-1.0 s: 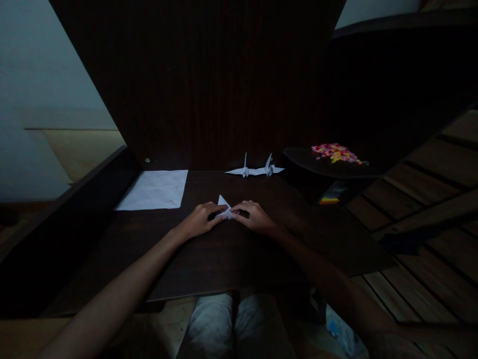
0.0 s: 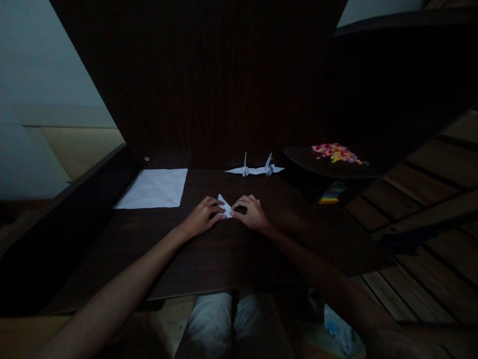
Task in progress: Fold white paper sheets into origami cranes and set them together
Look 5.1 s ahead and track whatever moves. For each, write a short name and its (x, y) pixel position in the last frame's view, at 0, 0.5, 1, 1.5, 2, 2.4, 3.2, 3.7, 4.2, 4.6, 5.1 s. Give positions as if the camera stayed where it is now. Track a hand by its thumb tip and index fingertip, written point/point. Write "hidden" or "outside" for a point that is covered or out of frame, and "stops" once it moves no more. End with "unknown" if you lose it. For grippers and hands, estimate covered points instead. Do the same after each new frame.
left hand: (225, 217)/(227, 215) (226, 217)/(228, 204) (225, 227)/(228, 207) (223, 212)/(225, 209) (230, 216)/(230, 215) (227, 209)/(227, 207) (225, 206)/(227, 208) (221, 208)/(221, 211) (226, 208)/(225, 213) (222, 204)/(222, 206) (219, 213)/(222, 213)
right hand: (231, 214)/(232, 211) (230, 215)/(230, 210) (237, 212)/(233, 215) (237, 206)/(236, 203) (237, 208)/(240, 211) (235, 212)/(234, 210) (233, 214)/(236, 217) (235, 208)/(237, 210) (242, 203)/(242, 211) (243, 204)/(244, 206) (242, 209)/(236, 208)

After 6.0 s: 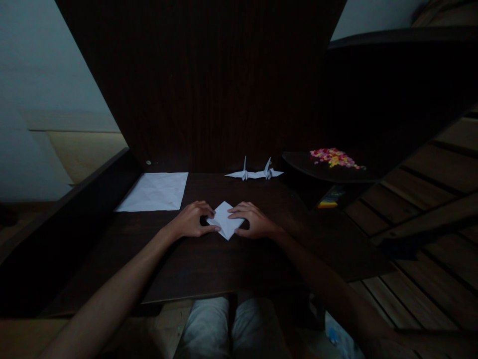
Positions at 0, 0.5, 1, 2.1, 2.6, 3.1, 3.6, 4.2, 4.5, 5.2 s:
folded white origami paper: (226, 219) (226, 220) (225, 220) (236, 220) (237, 219) (237, 218) (236, 217) (236, 217) (235, 217) (234, 222)
left hand: (218, 231)/(217, 222) (219, 232)/(216, 221) (221, 227)/(222, 210) (217, 226)/(227, 212) (225, 227)/(228, 216) (226, 225)/(227, 202) (225, 228)/(228, 205) (227, 228)/(228, 206) (226, 226)/(229, 208) (226, 221)/(225, 199)
right hand: (237, 232)/(228, 221) (235, 223)/(230, 221) (236, 216)/(230, 216) (237, 213)/(239, 211) (235, 217)/(238, 208) (234, 217)/(237, 207) (230, 223)/(237, 192) (229, 220)/(238, 194) (228, 219)/(238, 197) (236, 217)/(235, 203)

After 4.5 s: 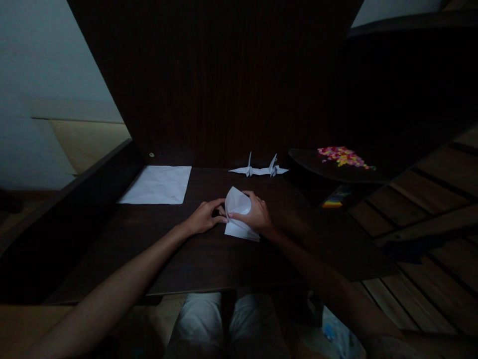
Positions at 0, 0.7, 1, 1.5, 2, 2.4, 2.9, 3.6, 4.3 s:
right hand: (231, 215)/(241, 193) (240, 214)/(239, 200) (235, 216)/(237, 200) (239, 214)/(238, 198) (242, 214)/(239, 205) (236, 215)/(236, 203) (240, 209)/(237, 206) (236, 214)/(228, 204) (234, 227)/(228, 205)

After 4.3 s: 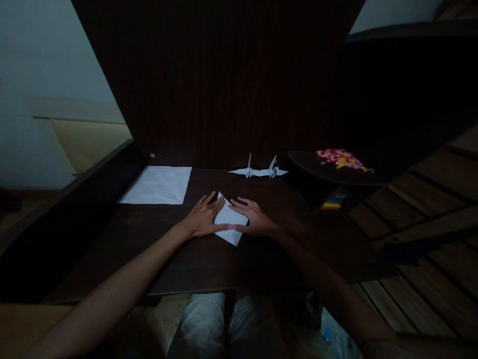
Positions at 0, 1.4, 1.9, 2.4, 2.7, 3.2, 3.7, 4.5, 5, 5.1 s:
folded white origami paper: (230, 219) (231, 220) (227, 200) (229, 209) (231, 206) (232, 209) stops
left hand: (230, 228)/(227, 200) (231, 222)/(228, 213) (231, 223)/(233, 198) (226, 209)/(227, 198) (226, 208)/(226, 196) (224, 217)/(230, 197) (225, 224)/(230, 199) stops
right hand: (234, 228)/(227, 206) (244, 211)/(233, 202) (235, 220)/(224, 206) (239, 216)/(228, 205) (241, 205)/(244, 186) (239, 206)/(236, 199) stops

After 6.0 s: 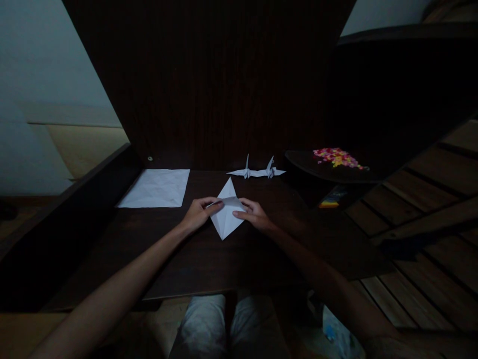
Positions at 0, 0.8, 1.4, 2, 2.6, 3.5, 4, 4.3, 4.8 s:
folded white origami paper: (227, 209) (237, 212) (230, 213) (225, 209) (226, 211) (221, 200) (229, 223) (230, 231) (230, 218)
left hand: (224, 206)/(224, 203) (228, 213)/(229, 204) (224, 208)/(222, 209) (226, 214)/(225, 200) (228, 219)/(226, 198) (225, 209)/(218, 189) (232, 228)/(228, 215) (232, 239)/(231, 225) (231, 231)/(229, 212)
right hand: (234, 214)/(232, 204) (235, 210)/(236, 204) (244, 201)/(239, 206) (242, 207)/(235, 198) (234, 209)/(234, 205) (229, 220)/(232, 221) (233, 211)/(232, 214) (239, 201)/(242, 215) (236, 207)/(236, 212)

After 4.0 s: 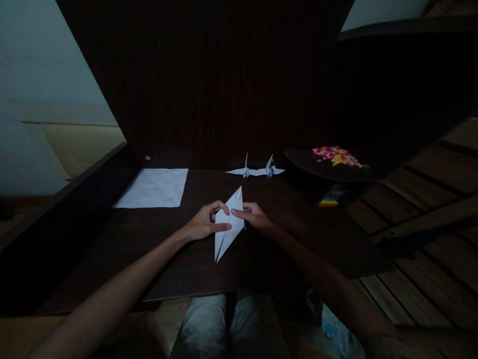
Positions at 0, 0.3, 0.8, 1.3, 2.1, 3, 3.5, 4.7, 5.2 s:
folded white origami paper: (229, 222) (229, 231) (229, 218) (227, 212) (226, 216) (227, 212) (227, 212) stops
left hand: (232, 228)/(227, 215) (231, 239)/(230, 225) (230, 231)/(228, 211) (228, 223)/(225, 199) (226, 218)/(225, 211) (218, 213)/(222, 207) (215, 211)/(223, 205) (220, 215)/(228, 212) (228, 230)/(232, 219)
right hand: (232, 211)/(232, 214) (239, 200)/(241, 214) (235, 206)/(235, 212) (233, 208)/(238, 213) (231, 217)/(228, 212) (236, 209)/(235, 207) (241, 211)/(234, 208) (236, 215)/(227, 214) (237, 219)/(228, 218)

